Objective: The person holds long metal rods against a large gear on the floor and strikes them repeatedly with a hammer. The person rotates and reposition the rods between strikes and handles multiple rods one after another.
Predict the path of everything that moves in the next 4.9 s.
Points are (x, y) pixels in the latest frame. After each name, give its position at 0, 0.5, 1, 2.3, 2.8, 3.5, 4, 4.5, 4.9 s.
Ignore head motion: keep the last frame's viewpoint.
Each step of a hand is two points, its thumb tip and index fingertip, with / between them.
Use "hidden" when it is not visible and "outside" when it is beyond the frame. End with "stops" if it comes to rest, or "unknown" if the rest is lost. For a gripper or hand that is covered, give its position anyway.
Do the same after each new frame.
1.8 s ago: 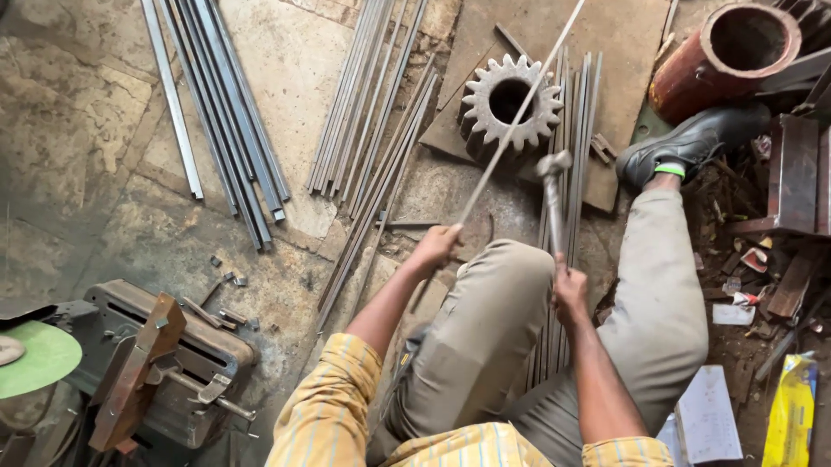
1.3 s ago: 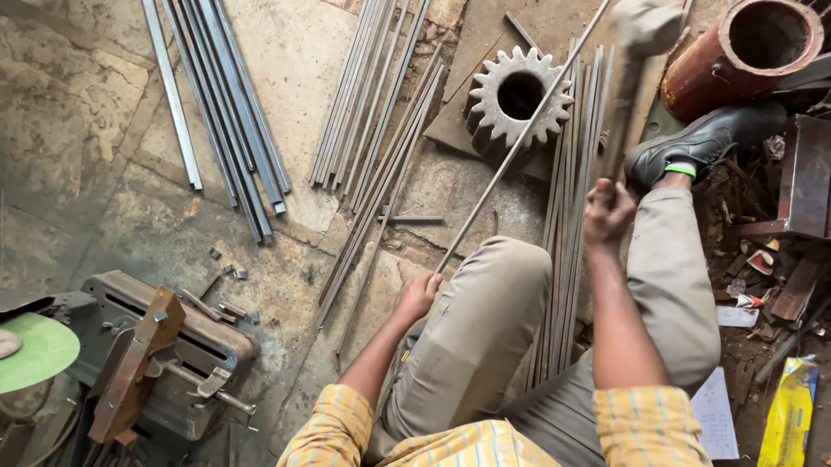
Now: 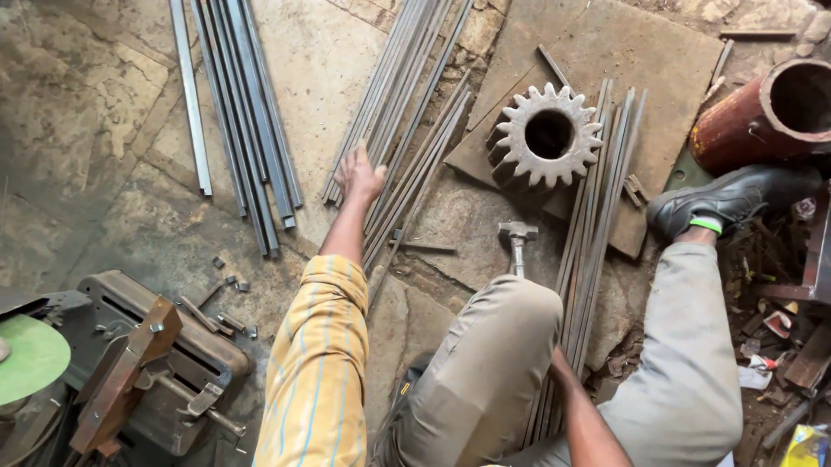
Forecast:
metal-handled hammer: (518, 262) (518, 262) (518, 262) (518, 262) (518, 262) (525, 266) (718, 197) (618, 157) (606, 161)
long square metal rod: hidden hidden hidden (736, 136) (805, 119) (659, 140) (591, 118) (588, 112) (579, 123)
left hand: (383, 167)/(360, 137) (582, 181)/(580, 159) (614, 205)/(601, 179) (704, 205)/(738, 198) (813, 147)/(824, 199) (639, 194)/(630, 213) (513, 190)/(506, 201) (520, 184)/(515, 208) (499, 207)/(494, 230)
right hand: (527, 323)/(531, 317) (587, 313)/(604, 314) (580, 330)/(591, 335) (598, 237)/(590, 231) (511, 301)/(509, 303) (525, 293)/(518, 300) (684, 257)/(664, 247) (611, 188)/(608, 193) (606, 187)/(619, 186)

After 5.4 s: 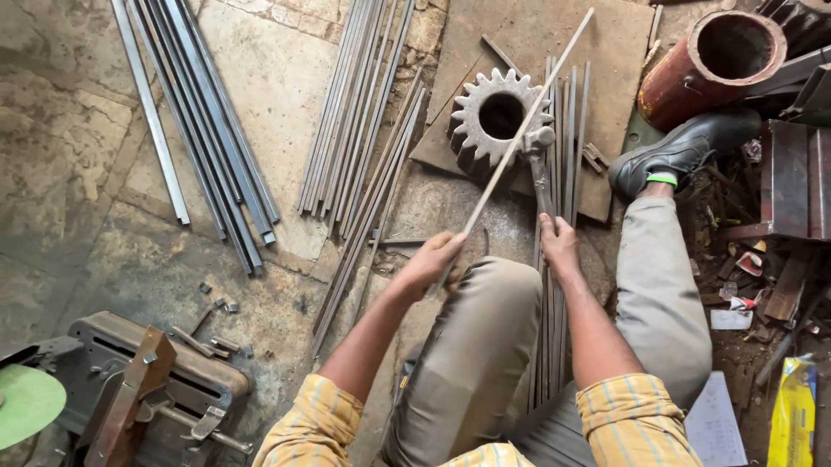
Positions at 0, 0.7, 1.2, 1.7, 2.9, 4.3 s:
metal-handled hammer: (541, 188) (535, 176) (550, 190) (588, 129) (549, 171) (687, 94)
long square metal rod: (517, 140) (610, 89) (529, 104) (516, 128) (497, 171) (484, 165)
left hand: (462, 238)/(458, 255) (613, 132)/(651, 143) (472, 192)/(468, 203) (449, 225)/(445, 228) (477, 215)/(483, 229) (426, 255)/(426, 268)
right hand: (542, 213)/(544, 229) (537, 218)/(544, 214) (555, 211)/(542, 227) (578, 170)/(577, 165) (555, 201)/(557, 205) (668, 145)/(648, 122)

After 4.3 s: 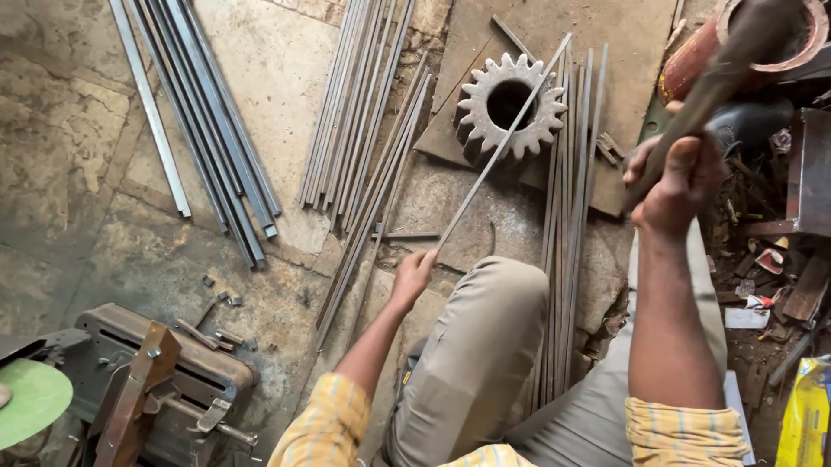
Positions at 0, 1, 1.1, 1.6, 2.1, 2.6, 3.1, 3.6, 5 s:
metal-handled hammer: (712, 88) (591, 96) (630, 56) (589, 137) (638, 131) (594, 65) (559, 197) (535, 285) (547, 253)
long square metal rod: (493, 161) (471, 198) (471, 193) (476, 183) (475, 191) (469, 183) (475, 176) (478, 176) (498, 245)
left hand: (433, 253)/(432, 266) (410, 291)/(410, 299) (408, 295)/(408, 305) (406, 294)/(405, 305) (414, 286)/(410, 302) (404, 289)/(403, 308) (414, 270)/(413, 278) (417, 269)/(416, 247) outside
right hand: (689, 146)/(667, 120) (596, 133)/(596, 148) (625, 112)/(614, 123) (593, 166)/(584, 183) (636, 182)/(616, 183) (590, 108)/(589, 115) (554, 231)/(572, 218) (538, 308)/(538, 274) (561, 259)/(562, 245)

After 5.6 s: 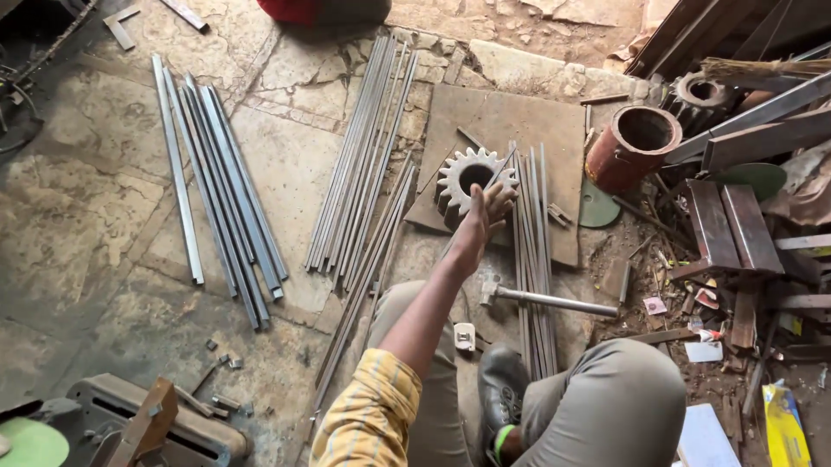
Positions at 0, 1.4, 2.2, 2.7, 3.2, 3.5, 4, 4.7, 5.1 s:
metal-handled hammer: (543, 300) (543, 300) (537, 305) (534, 313) (536, 316) (537, 317) (539, 320) (538, 327) (539, 327)
long square metal rod: (451, 244) (451, 244) (437, 250) (446, 222) (473, 169) (478, 155) (534, 107) (529, 110) (522, 109)
left hand: (474, 187)/(501, 182) (419, 152)/(448, 144) (403, 274)/(385, 268) (393, 314)/(385, 319) (447, 240)/(450, 241) (461, 216)/(469, 222) (547, 156)/(566, 151) (547, 165)/(563, 144) (537, 162)/(552, 146)
right hand: (710, 344)/(713, 333) (663, 248)/(657, 245) (556, 331)/(557, 313) (537, 327)/(533, 325) (534, 329)/(535, 315) (530, 327)/(535, 312) (532, 322)/(532, 315) (535, 330)/(532, 328) (535, 332)/(531, 328)

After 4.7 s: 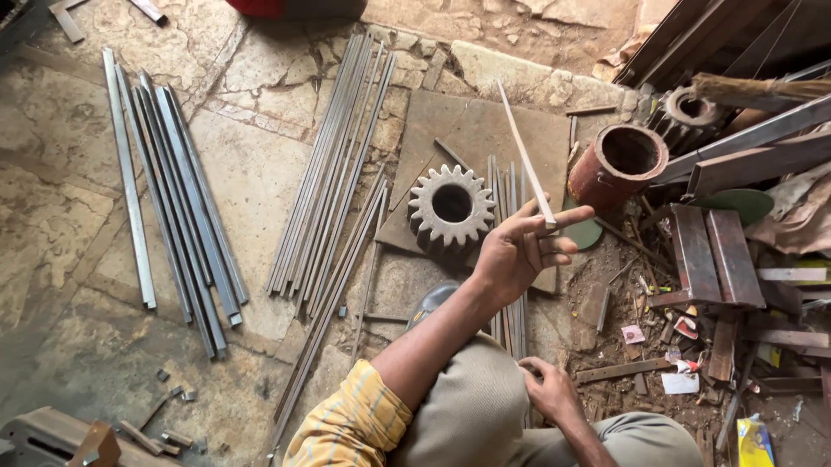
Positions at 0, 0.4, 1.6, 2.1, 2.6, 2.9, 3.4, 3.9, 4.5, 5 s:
metal-handled hammer: (527, 368) (527, 368) hidden (494, 324) (506, 215) (494, 245) (496, 267) (487, 243) (482, 244) (485, 252)
long square metal rod: (521, 147) (513, 144) (502, 153) (469, 194) (475, 199) (471, 192) (494, 180) (526, 160) (523, 165) (528, 153)
left hand: (540, 216)/(557, 189) (529, 211)/(546, 188) (507, 198)/(519, 213) (420, 307)/(417, 307) (416, 320)/(410, 320) (415, 319)/(409, 321) (489, 226)/(505, 236) (547, 221)/(563, 224) (545, 224)/(577, 225) (551, 206)/(578, 215)
right hand: (524, 369)/(521, 364) (524, 372)/(520, 364) (485, 415)/(477, 409) (499, 376)/(497, 364) (503, 246)/(508, 235) (499, 279)/(511, 267) (495, 289)/(497, 269) (497, 294)/(495, 286) (497, 301)/(494, 298) (491, 306)/(496, 300)

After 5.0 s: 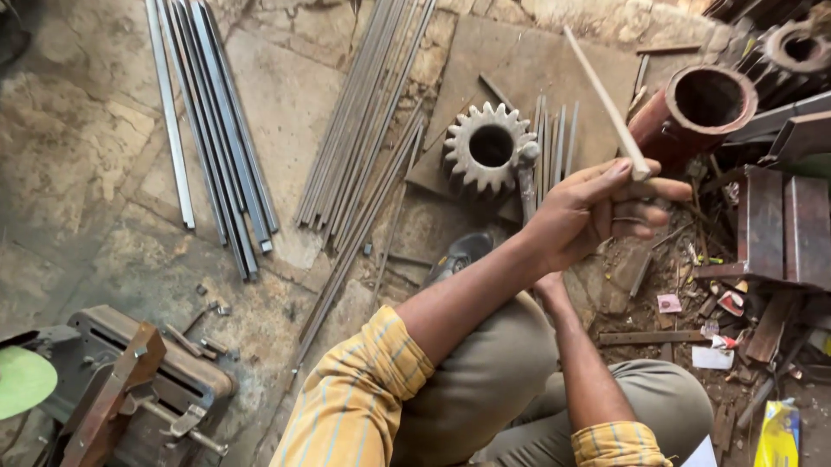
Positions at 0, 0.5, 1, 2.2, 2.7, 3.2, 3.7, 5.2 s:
metal-handled hammer: (528, 201) (526, 202) (535, 203) (538, 200) (548, 212) (547, 195) (547, 195) (538, 220)
long square metal rod: (600, 93) (581, 86) (576, 92) (534, 134) (543, 131) (609, 89) (611, 88) (548, 109)
left hand: (618, 160)/(650, 174) (605, 150)/(639, 164) (607, 150)/(636, 182) (481, 219)/(474, 223) (504, 228)/(505, 243) (617, 131)/(645, 147) (620, 128)/(655, 144) (545, 137)/(530, 150)
right hand: (526, 258)/(533, 252) (519, 260)/(533, 239) (527, 259)/(527, 257) (546, 235)/(551, 253) (553, 251)/(555, 270) (557, 255)/(557, 267) (558, 254)/(556, 273) (540, 250)/(538, 271)

